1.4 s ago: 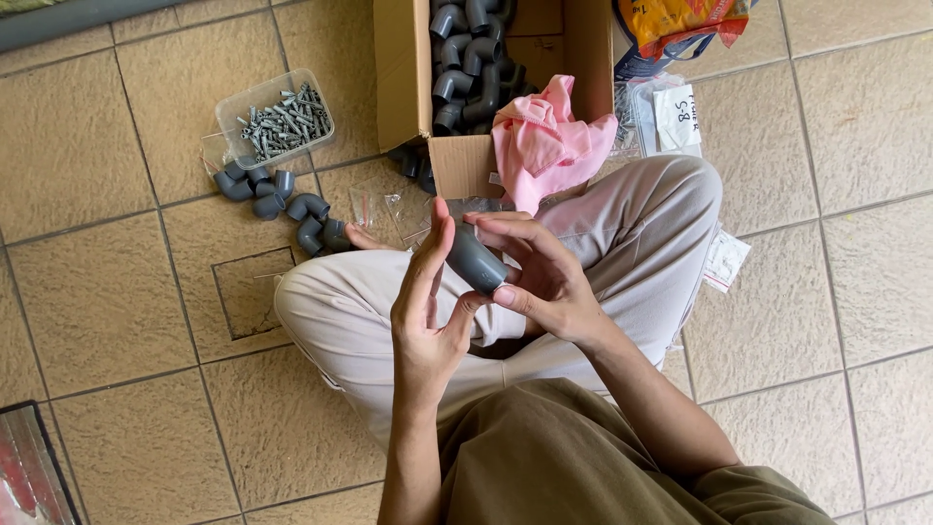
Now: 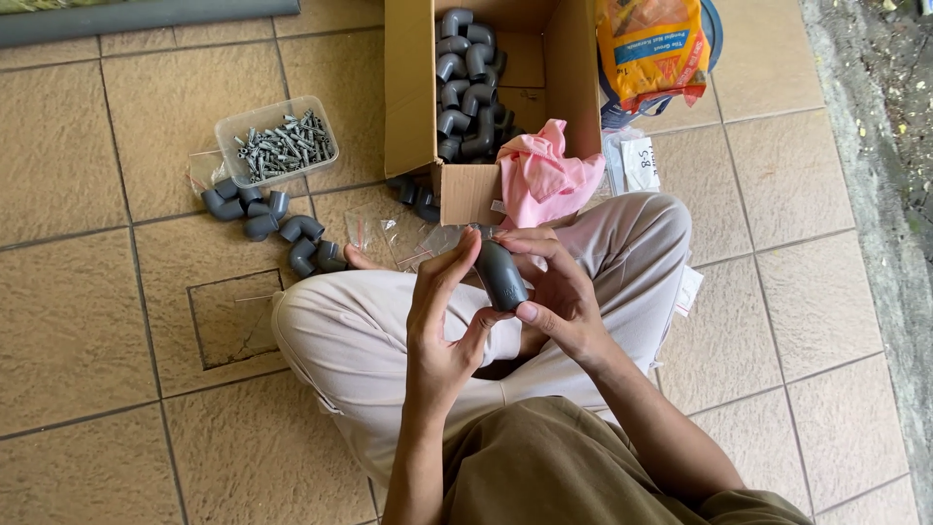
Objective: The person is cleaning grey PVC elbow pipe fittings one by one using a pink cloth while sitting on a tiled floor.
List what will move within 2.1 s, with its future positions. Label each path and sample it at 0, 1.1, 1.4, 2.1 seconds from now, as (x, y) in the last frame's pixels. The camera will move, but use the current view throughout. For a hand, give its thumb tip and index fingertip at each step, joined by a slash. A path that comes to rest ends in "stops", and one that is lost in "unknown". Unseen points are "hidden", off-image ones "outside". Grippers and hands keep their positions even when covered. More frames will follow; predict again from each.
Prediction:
grey PVC elbow fitting: (499, 273) (474, 259) (490, 251) hidden
pink cloth: (545, 175) (533, 174) (574, 187) (516, 262)
left hand: (516, 303)/(477, 241) (482, 267)/(468, 249) (505, 258)/(487, 236) (520, 285)/(515, 263)
right hand: (518, 306)/(506, 239) (538, 168)/(525, 166) (618, 166)/(604, 166) (541, 260)/(515, 227)

